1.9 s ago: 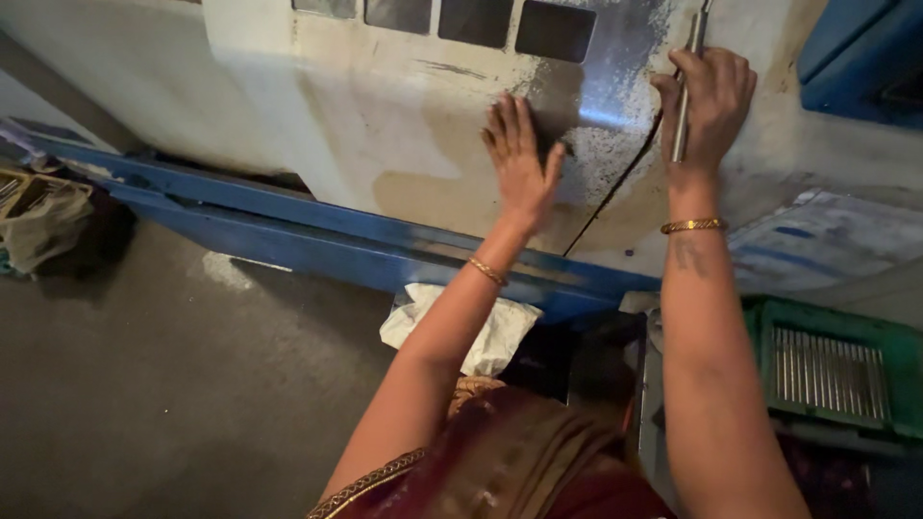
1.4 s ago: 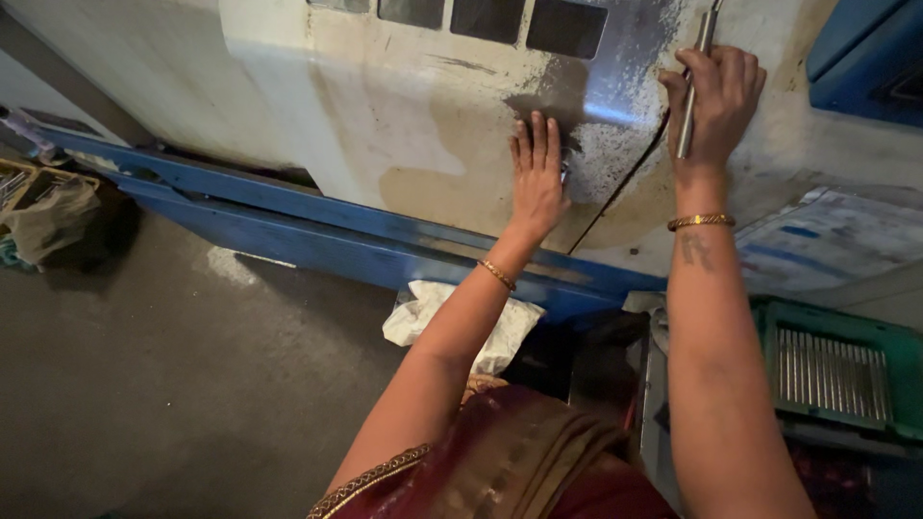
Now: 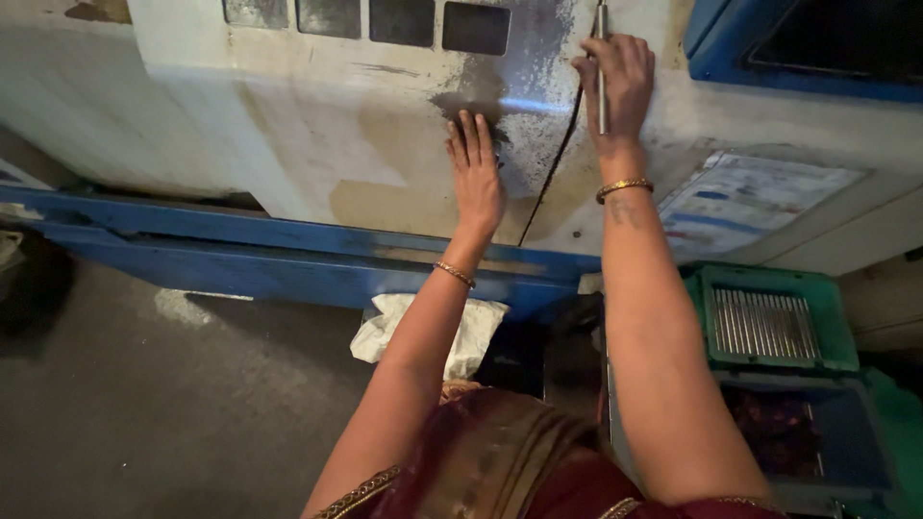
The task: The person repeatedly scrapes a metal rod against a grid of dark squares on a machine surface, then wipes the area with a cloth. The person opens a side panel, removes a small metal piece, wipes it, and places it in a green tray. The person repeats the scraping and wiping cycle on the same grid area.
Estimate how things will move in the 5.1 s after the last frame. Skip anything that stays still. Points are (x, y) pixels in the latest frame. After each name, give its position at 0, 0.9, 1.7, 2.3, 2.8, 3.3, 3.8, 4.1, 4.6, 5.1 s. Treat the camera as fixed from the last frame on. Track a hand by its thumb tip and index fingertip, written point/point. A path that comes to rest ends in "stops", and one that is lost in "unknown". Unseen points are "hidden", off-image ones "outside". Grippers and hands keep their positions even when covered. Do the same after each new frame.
sliding machine door with window grid: (368, 112) (347, 117) (224, 114) (151, 111) (139, 117) (133, 115) (140, 124) (140, 125) (137, 126) (151, 135)
steel rod: (601, 72) (632, 72) (644, 73) (659, 81) (472, 93) (410, 51) (445, 47) (431, 44) (424, 35) hidden
left hand: (486, 159)/(478, 99) (446, 150)/(432, 92) (324, 139)/(293, 76) (273, 144)/(225, 84) (253, 147)/(212, 96) (247, 141)/(209, 97) (254, 152)/(214, 112) stops
right hand: (554, 31)/(575, 15) (605, 40)/(616, 32) (622, 50)/(628, 48) (638, 70)/(638, 62) (439, 49)/(425, 54) outside/(365, 2) (476, 5)/(436, 5) outside/(437, 29) outside/(432, 6) (402, 16)/(428, 16)

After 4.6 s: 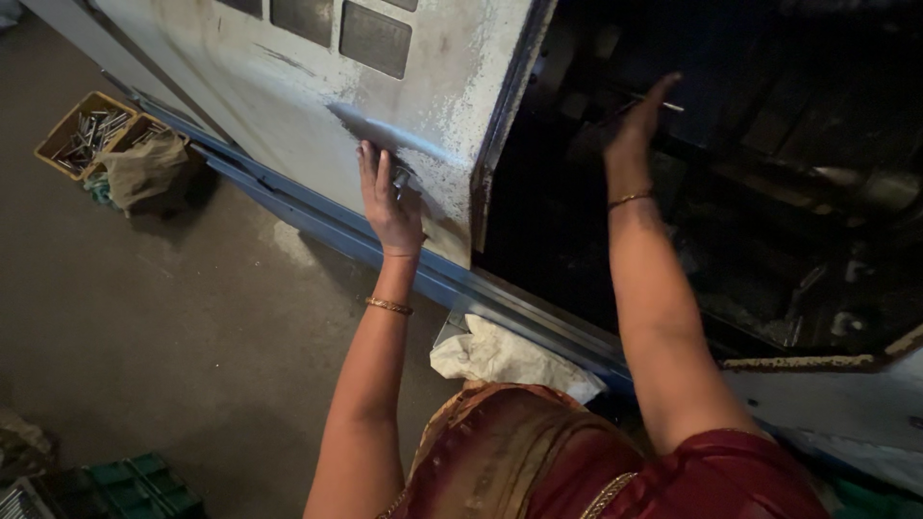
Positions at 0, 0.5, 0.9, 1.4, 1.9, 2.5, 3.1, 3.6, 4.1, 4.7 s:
sliding machine door with window grid: (303, 105) (307, 124) (316, 139) (336, 126) (338, 134) (305, 136) (268, 122) (306, 175) (428, 230) (636, 320)
machined steel rod: hidden hidden hidden hidden hidden (614, 121) (833, 305) hidden hidden outside
left hand: (404, 181)/(383, 145) (399, 184)/(386, 142) (399, 181)/(386, 142) (409, 178)/(392, 145) (408, 178)/(393, 141) (418, 170)/(398, 127) (417, 167)/(396, 115) (421, 189)/(391, 133) (481, 225)/(463, 178) (568, 281)/(569, 242)
right hand: (687, 52)/(676, 61) (637, 73)/(666, 73) (586, 76)/(644, 68) (593, 78)/(630, 63) (590, 76)/(626, 61) (588, 78)/(622, 73) (802, 265)/(808, 272) outside unknown

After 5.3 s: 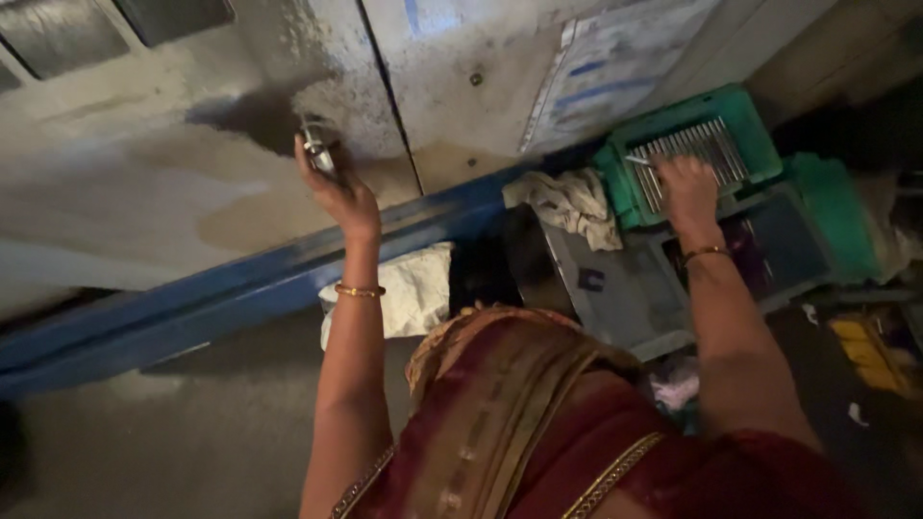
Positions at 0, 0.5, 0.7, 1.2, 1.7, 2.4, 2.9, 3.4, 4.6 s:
sliding machine door with window grid: (159, 123) (225, 180) stops
machined steel rod: (656, 163) (595, 153) (591, 168) (619, 228) (628, 247) (616, 228) (617, 224) (584, 232) (561, 222)
small dark snap gauge: (590, 280) (590, 280) (590, 280) (590, 280) (590, 280) (590, 280) (590, 280) (587, 273) (536, 225)
left hand: (339, 162)/(292, 129) (487, 194)/(485, 157) (578, 202)/(568, 159) (620, 248)/(612, 222) (632, 267)/(623, 242) (615, 230)/(607, 226) (608, 216)/(611, 209) (574, 232)/(578, 219) (524, 201)/(543, 209)
right hand: (661, 170)/(651, 156) (594, 155)/(593, 141) (584, 161)/(583, 148) (603, 237)/(606, 208) (598, 244)/(599, 223) (595, 214)/(603, 198) (605, 206)/(604, 192) (584, 246)/(586, 229) (558, 230)/(560, 215)

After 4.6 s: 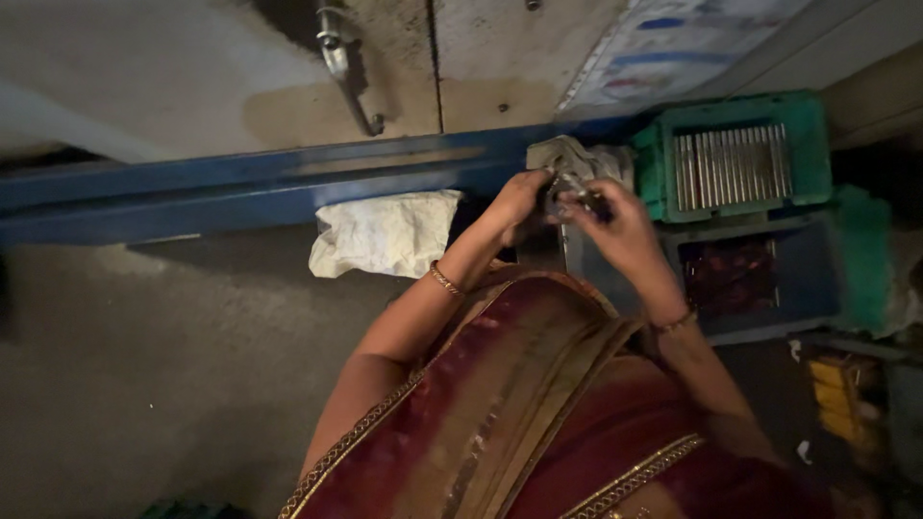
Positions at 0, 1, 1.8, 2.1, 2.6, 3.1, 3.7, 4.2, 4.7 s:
machined steel rod: (580, 202) (578, 207) (592, 214) (588, 209) (573, 208) (643, 246) (671, 216) (660, 196) (724, 166)
small dark snap gauge: (552, 199) (552, 192) (538, 177) (548, 176) (555, 189) (529, 184) (577, 253) (586, 254) (586, 254)
left hand: (546, 169)/(564, 183) (552, 160)/(555, 194) (534, 147)/(543, 176) (544, 151)/(546, 185) (558, 155)/(565, 190) (533, 153)/(527, 180) (598, 274)/(600, 257) (584, 232)/(596, 226) (589, 227)/(599, 225)
right hand: (574, 210)/(580, 194) (580, 218)/(577, 203) (588, 223)/(582, 223) (575, 216)/(577, 210) (577, 211)/(571, 222) (649, 238)/(625, 249) (674, 211)/(654, 216) (661, 195)/(651, 183) (720, 160)/(728, 138)

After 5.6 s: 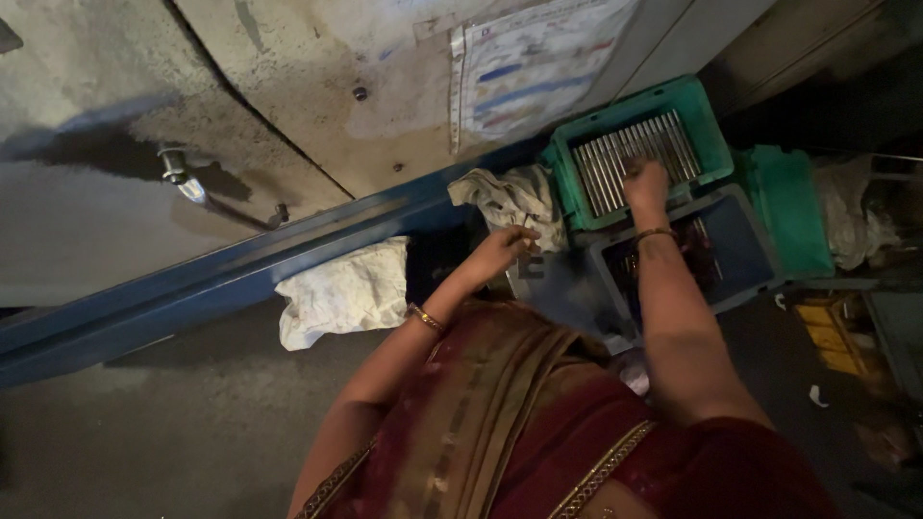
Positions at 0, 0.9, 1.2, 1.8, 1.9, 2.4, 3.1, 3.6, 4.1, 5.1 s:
dirty beige rag: (511, 202) (508, 219) (481, 242) (490, 240) (490, 242) (500, 243) (521, 228) (533, 228) stops
maroon patterned cloth: (689, 257) (689, 257) (689, 257) (689, 257) (689, 257) (689, 257) (661, 260) (562, 217) (507, 242) (506, 208)
left hand: (528, 242)/(538, 236) (503, 224)/(508, 219) (491, 211)/(510, 208) (510, 199)/(526, 196) (511, 198)/(526, 197) (523, 215)/(524, 199) (535, 202)/(533, 189) (562, 194)/(589, 217) (516, 218)/(513, 215) (465, 177)/(482, 166)
right hand: (630, 169)/(621, 149) (524, 198)/(514, 181) (531, 206)/(521, 176) (525, 190)/(513, 177) (531, 186)/(505, 180) (561, 235)/(559, 228) (670, 235)/(673, 226) (675, 222)/(666, 205) (639, 280)/(637, 278) (719, 203)/(707, 226)

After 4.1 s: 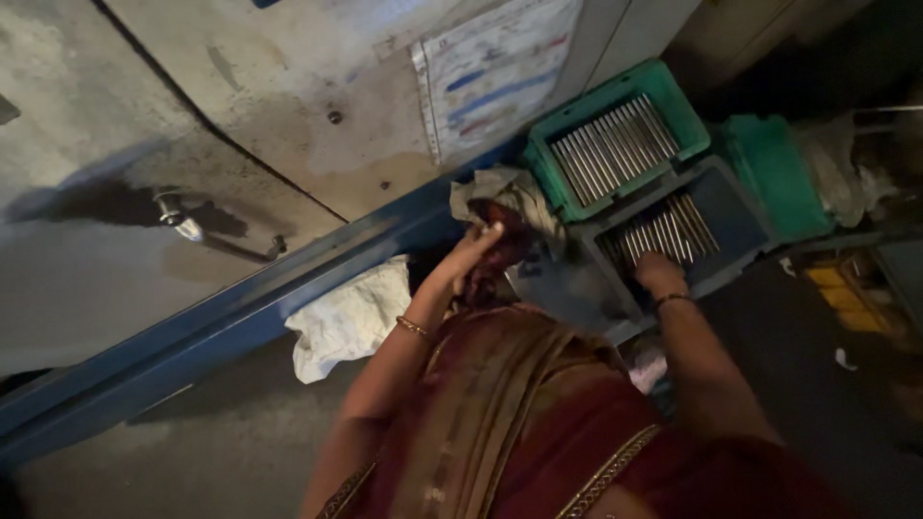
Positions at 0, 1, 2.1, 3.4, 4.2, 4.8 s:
steel rod: hidden (698, 195) (485, 240) (502, 185) (617, 155) (604, 168)
maroon patterned cloth: (495, 248) (484, 212) (444, 211) (466, 217) (542, 210) (600, 265)
left hand: (502, 224)/(500, 222) (444, 192)/(459, 179) (439, 174)/(424, 159) (501, 206)/(493, 212) (546, 216)/(542, 197) (615, 238)/(607, 184)
right hand: (635, 268)/(633, 266) (694, 180)/(687, 204) (501, 248)/(508, 255) (513, 189)/(500, 165) (681, 118)/(672, 108) (633, 117)/(641, 79)

